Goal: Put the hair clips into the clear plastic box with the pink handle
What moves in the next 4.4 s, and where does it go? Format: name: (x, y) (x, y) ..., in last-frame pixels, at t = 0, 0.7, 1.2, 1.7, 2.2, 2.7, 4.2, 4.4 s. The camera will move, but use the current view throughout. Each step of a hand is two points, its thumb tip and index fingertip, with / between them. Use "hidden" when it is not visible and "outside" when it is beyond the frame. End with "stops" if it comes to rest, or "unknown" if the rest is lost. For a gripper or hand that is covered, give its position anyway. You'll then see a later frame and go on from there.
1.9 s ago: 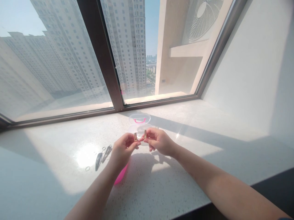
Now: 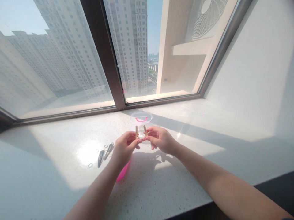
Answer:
right hand: (147, 138)/(144, 135) (147, 137)/(144, 133) (147, 137)/(145, 133) (146, 137)/(145, 134) (146, 137)/(145, 134) (147, 138)/(146, 134) (144, 140)/(143, 139) (143, 140)/(141, 140)

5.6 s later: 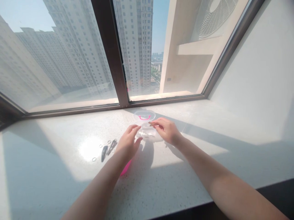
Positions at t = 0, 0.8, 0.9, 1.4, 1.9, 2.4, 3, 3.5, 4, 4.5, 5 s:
small gold hair clip: (152, 124) (147, 129) (147, 129) (146, 130) (146, 130) (146, 130) (146, 130) (146, 130) (146, 130) (146, 130) hidden
small gold hair clip: (153, 124) (148, 129) (148, 129) (147, 130) (147, 130) (147, 130) (147, 130) (147, 130) (147, 130) (147, 130) hidden
black snap hair clip: (104, 153) (104, 153) (104, 153) (104, 153) (103, 157) (104, 157) (111, 140) (114, 152) (114, 148) (115, 150) (137, 131)
black snap hair clip: (112, 147) (112, 147) (112, 147) (112, 147) (112, 147) (112, 147) (112, 147) (115, 151) (115, 149) (116, 151) (139, 130)
pink oval case: (126, 167) (126, 167) (126, 167) (126, 167) (126, 167) (126, 167) (126, 167) (124, 159) (131, 160) stops
left hand: (140, 138)/(143, 128) (143, 140)/(145, 132) (143, 140)/(145, 131) (136, 133)/(137, 130) (113, 147)/(106, 146) (111, 151)/(109, 150) (110, 138)/(112, 139) (121, 143)/(117, 145) (114, 144)/(113, 143) (115, 146)/(108, 147) (134, 135)/(133, 136)
right hand: (156, 126)/(150, 123) (153, 128)/(148, 129) (153, 128)/(149, 129) (156, 126)/(154, 120) (160, 122)/(159, 118) (158, 124)/(157, 121) (159, 123)/(157, 121) (159, 124)/(157, 121) (158, 124)/(157, 122) (159, 125)/(157, 123) (148, 137)/(145, 140)

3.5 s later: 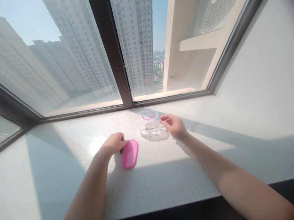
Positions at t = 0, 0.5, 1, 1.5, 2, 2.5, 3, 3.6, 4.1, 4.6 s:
black snap hair clip: (121, 150) (120, 146) (121, 148) (141, 129) (148, 128) (142, 126) (143, 126) (145, 128) stops
black snap hair clip: (122, 149) (122, 147) (123, 148) (142, 129) (151, 129) (156, 125) (154, 125) (153, 127) stops
left hand: (127, 141)/(124, 144) (121, 143)/(120, 142) (122, 144)/(115, 146) (138, 133)/(137, 134) (150, 142)/(151, 142) (145, 132)/(138, 122) (147, 133)/(144, 130) (148, 134)/(145, 134) stops
right hand: (162, 122)/(160, 120) (161, 122)/(160, 120) (162, 123)/(160, 122) (152, 134)/(149, 138) (151, 132)/(152, 136) (155, 127)/(155, 128) (153, 133)/(153, 129) (153, 134)/(152, 134) stops

